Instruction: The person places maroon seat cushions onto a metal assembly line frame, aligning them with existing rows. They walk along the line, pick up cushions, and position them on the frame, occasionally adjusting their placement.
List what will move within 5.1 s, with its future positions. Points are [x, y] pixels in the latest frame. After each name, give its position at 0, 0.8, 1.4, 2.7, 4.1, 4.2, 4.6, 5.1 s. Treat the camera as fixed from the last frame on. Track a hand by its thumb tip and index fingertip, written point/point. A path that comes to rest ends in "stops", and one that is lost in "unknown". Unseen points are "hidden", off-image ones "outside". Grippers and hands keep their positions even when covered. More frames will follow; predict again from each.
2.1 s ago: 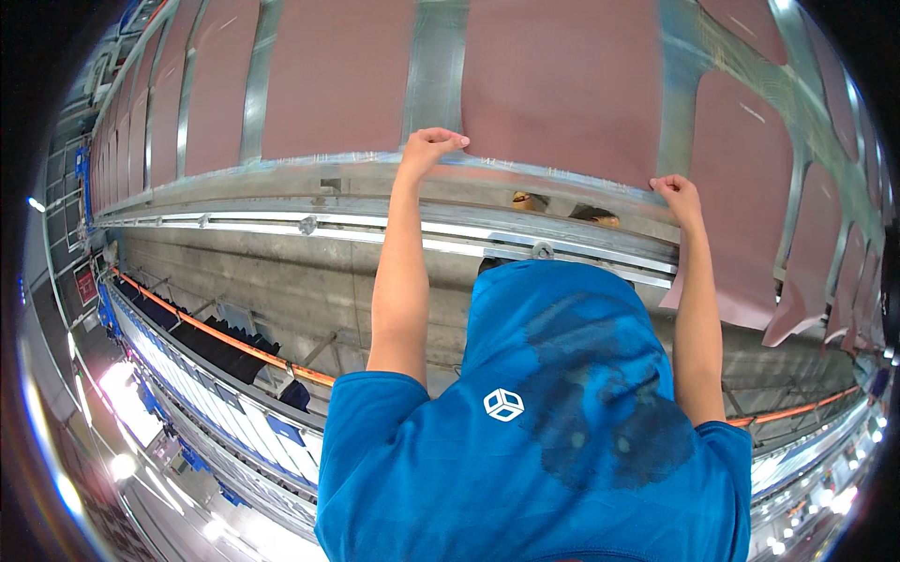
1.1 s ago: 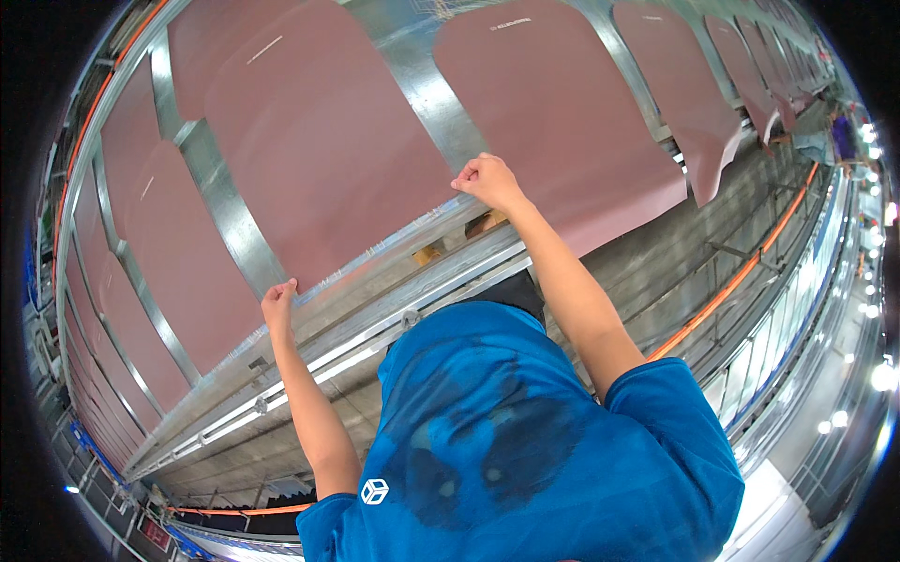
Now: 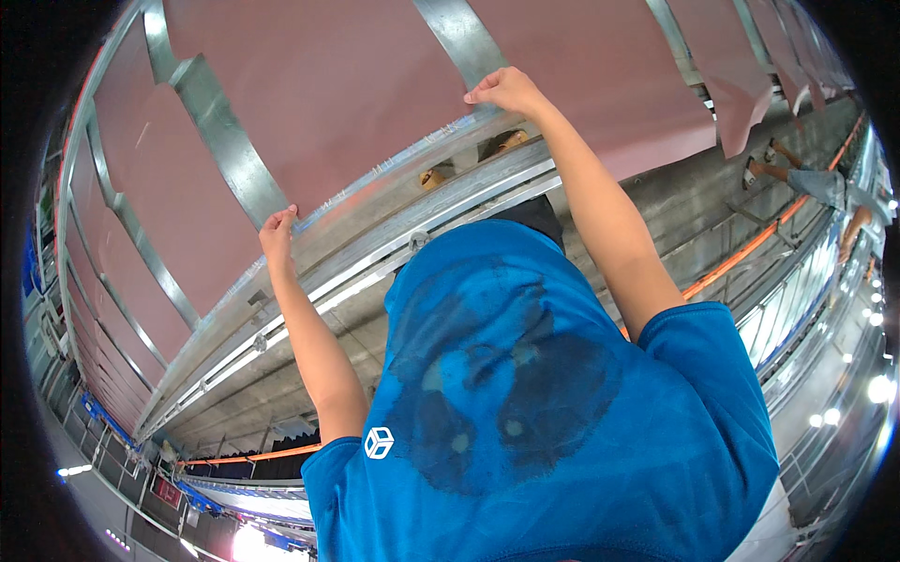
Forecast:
maroon seat cover sheet: [330, 77] [333, 98] [319, 84] [322, 67] [330, 82] [325, 83] [325, 83] [303, 50]
left hand: [293, 205]/[292, 214] [300, 202]/[299, 207] [306, 197]/[303, 204] [299, 205]/[296, 210] [299, 204]/[297, 209] [298, 205]/[297, 210] [299, 205]/[298, 213] [337, 129]/[301, 111]
right hand: [468, 100]/[479, 96] [479, 97]/[491, 93] [484, 91]/[496, 91] [475, 101]/[487, 98] [477, 99]/[492, 95] [476, 99]/[492, 96] [478, 99]/[492, 93] [365, 145]/[345, 113]

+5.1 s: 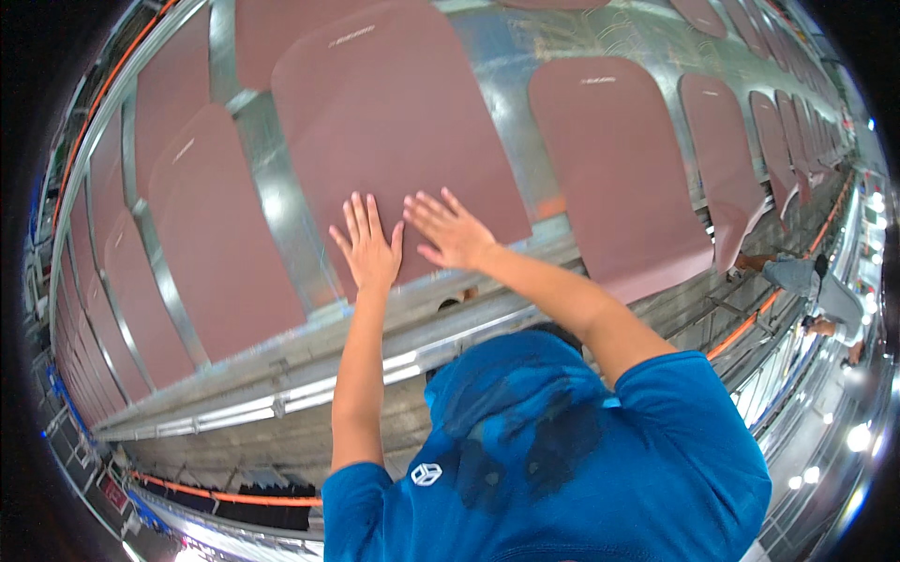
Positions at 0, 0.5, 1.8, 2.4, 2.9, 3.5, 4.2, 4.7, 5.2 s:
maroon seat cover sheet: [394, 140] [376, 99] [695, 228] stops
maroon seat cover sheet: [721, 162] [721, 162] [721, 162] [721, 162] [721, 162] [721, 162] [712, 168] [734, 176] [723, 171]
left hand: [398, 222]/[367, 195] [367, 171]/[338, 146] [373, 259]/[341, 242] [576, 247]/[557, 219] [597, 251]/[580, 233] [605, 255]/[591, 239] [652, 233]/[640, 218] [722, 233]/[717, 225] [694, 243]/[691, 245]
right hand: [423, 245]/[410, 210] [405, 151]/[401, 113] [480, 278]/[482, 251] [570, 328]/[564, 309] [599, 382]/[595, 384] [628, 328]/[625, 330] [728, 224]/[706, 223] [748, 224]/[738, 216] [745, 223]/[735, 219]

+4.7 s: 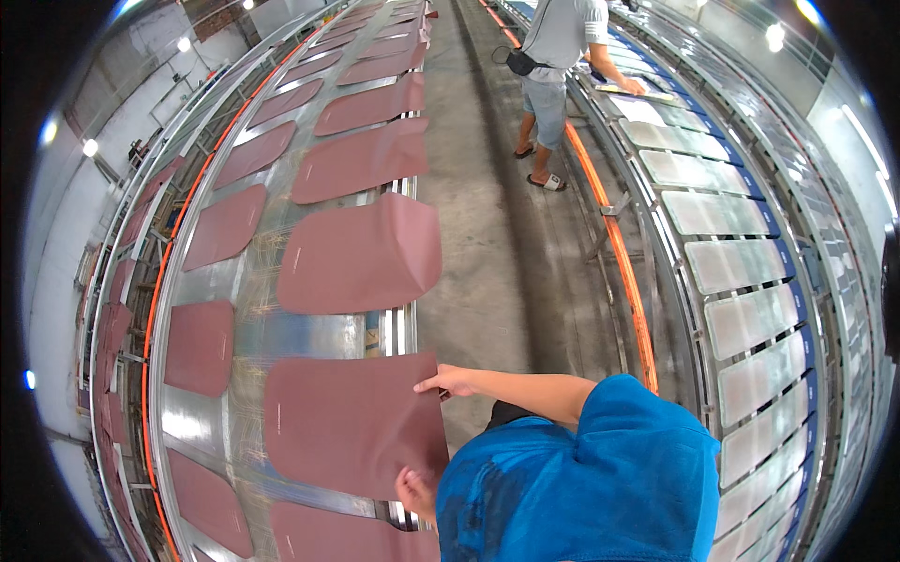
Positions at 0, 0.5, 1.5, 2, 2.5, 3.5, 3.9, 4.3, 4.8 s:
maroon seat cover sheet: [352, 424] [354, 423] [371, 413] [376, 404] [358, 405] [358, 405] [358, 405] [358, 405] hidden
left hand: [411, 475]/[405, 470] [440, 467]/[446, 463] [452, 474]/[450, 470] [467, 444]/[470, 443] [437, 532]/[434, 532] outside [468, 494]/[472, 493] [489, 421]/[489, 424] [472, 314]/[472, 319]
right hand: [416, 388]/[415, 384] [417, 388]/[419, 391] [415, 326]/[420, 328] [417, 329]/[412, 318] [457, 456]/[451, 452] [487, 494]/[486, 483] [561, 417]/[563, 419] [608, 397]/[613, 404] [572, 309]/[571, 312]

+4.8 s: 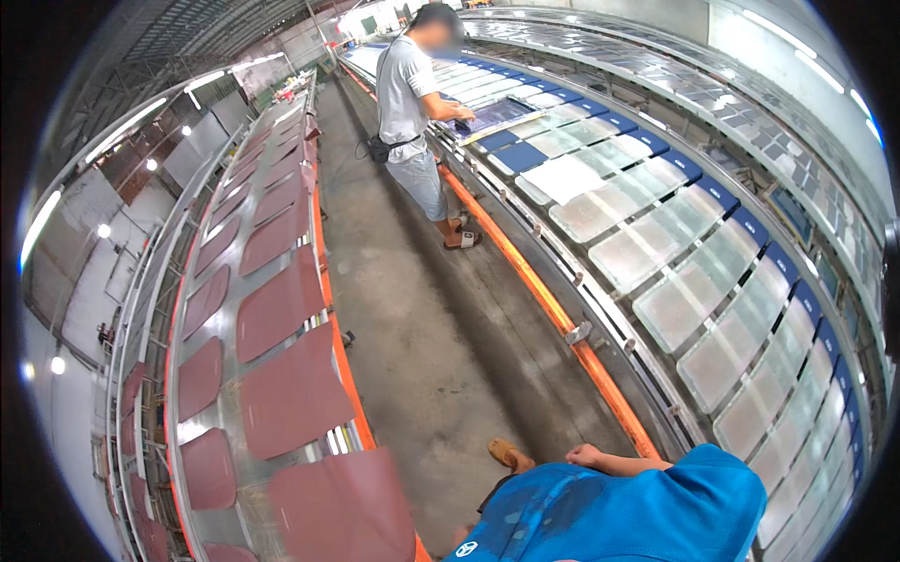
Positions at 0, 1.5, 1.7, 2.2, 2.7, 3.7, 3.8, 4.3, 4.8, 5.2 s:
left hand: [466, 510]/[468, 510] [485, 161]/[484, 163] [484, 158]/[482, 161] [477, 162]/[478, 166] stops
right hand: [567, 459]/[567, 460] [553, 239]/[555, 244] [554, 238]/[556, 244] [550, 240]/[551, 245] [550, 243]/[549, 246] [556, 251]/[556, 257] stops

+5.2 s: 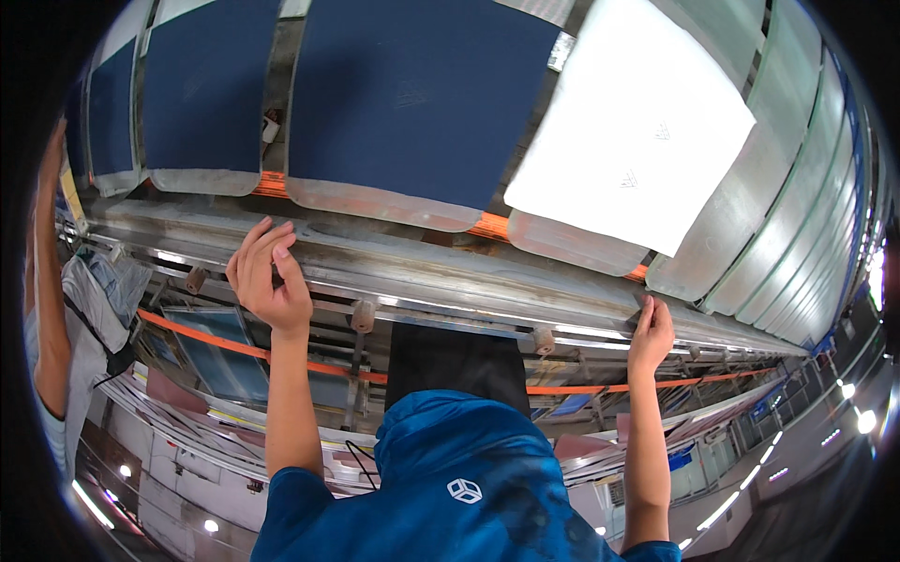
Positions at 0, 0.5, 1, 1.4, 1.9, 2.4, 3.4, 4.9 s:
left hand: [279, 242]/[291, 234] [282, 241]/[294, 235] [285, 243]/[294, 238] [291, 240]/[299, 237] [287, 238]/[296, 234] [277, 236]/[282, 224] [268, 238]/[278, 228] [311, 182]/[316, 160]
right hand: [650, 300]/[648, 303] [649, 300]/[648, 300] [651, 296]/[648, 297] [651, 292]/[649, 296] [648, 295]/[649, 295] [645, 297]/[644, 302] [643, 303]/[643, 307] [645, 283]/[643, 286]

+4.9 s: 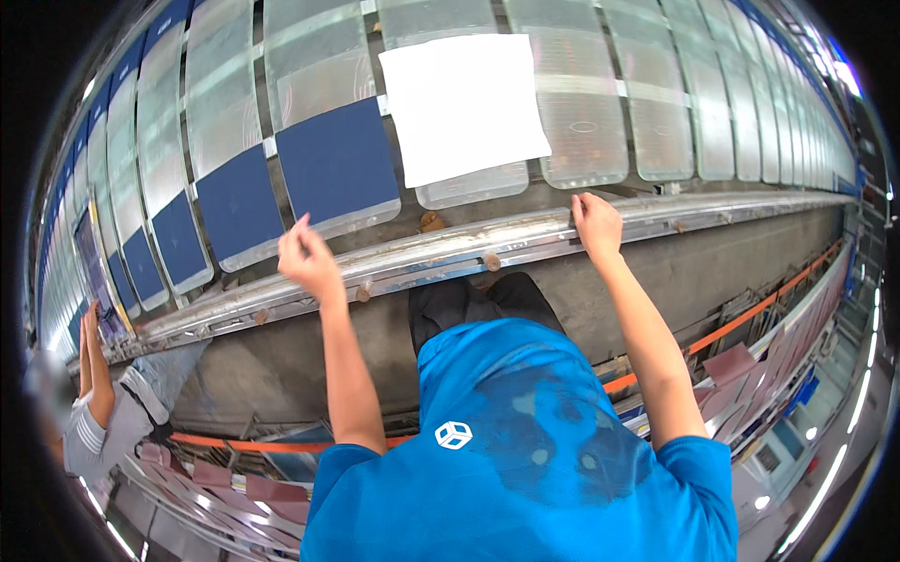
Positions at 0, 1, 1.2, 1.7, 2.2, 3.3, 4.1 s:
left hand: [309, 225]/[308, 214] [485, 193]/[435, 146] [485, 212]/[447, 163] [483, 222]/[454, 180] [545, 143]/[539, 99] [670, 172]/[666, 145] [679, 226]/[672, 220]
right hand: [578, 199]/[583, 204] [578, 190]/[582, 198] [581, 188]/[586, 197] [577, 186]/[582, 191] [556, 187]/[560, 192] [599, 324]/[595, 321] [668, 317]/[663, 316]

